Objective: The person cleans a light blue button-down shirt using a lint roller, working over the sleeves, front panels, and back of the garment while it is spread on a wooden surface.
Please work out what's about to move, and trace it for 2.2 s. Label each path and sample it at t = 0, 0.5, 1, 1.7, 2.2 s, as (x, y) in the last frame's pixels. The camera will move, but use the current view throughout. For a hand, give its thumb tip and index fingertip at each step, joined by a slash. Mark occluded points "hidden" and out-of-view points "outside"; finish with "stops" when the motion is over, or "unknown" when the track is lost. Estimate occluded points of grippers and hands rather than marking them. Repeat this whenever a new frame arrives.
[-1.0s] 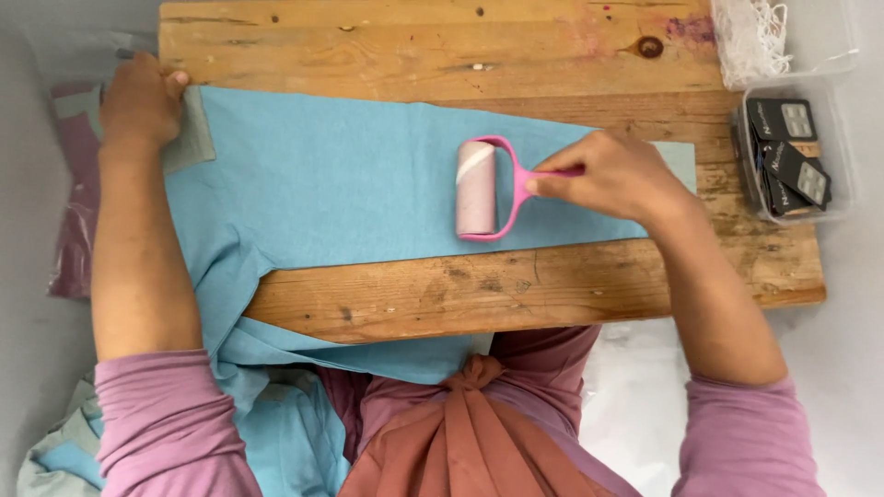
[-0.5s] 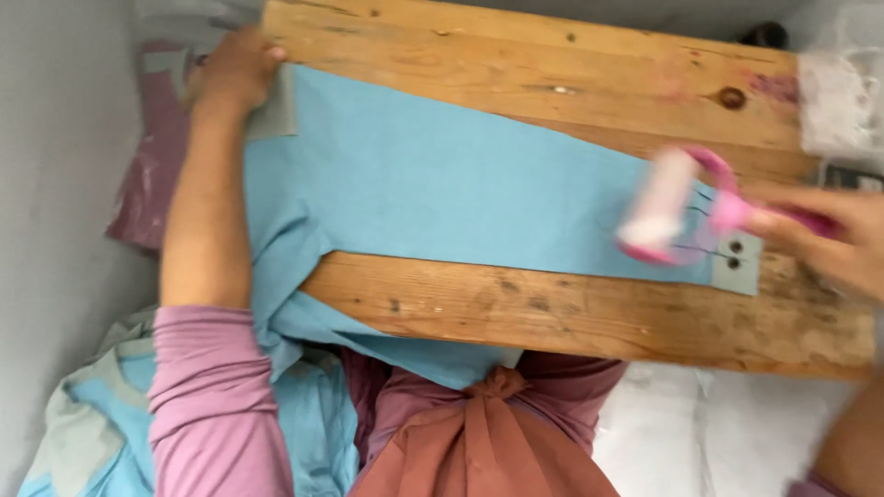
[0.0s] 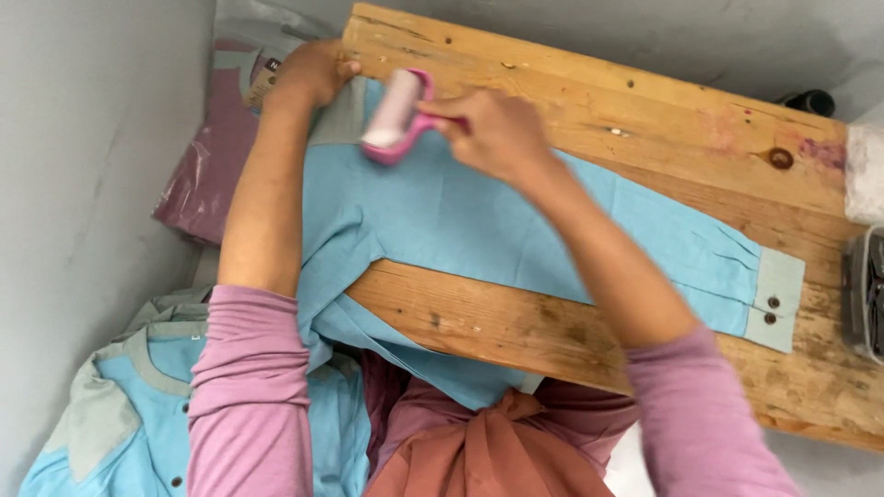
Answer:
pink lint roller: (405, 117) (400, 110) (727, 259) (499, 230) (759, 290)
right hand: (446, 122)/(420, 106) (436, 111)/(412, 100) (786, 276)/(766, 253) (541, 248)/(521, 226) (821, 301)/(781, 276)

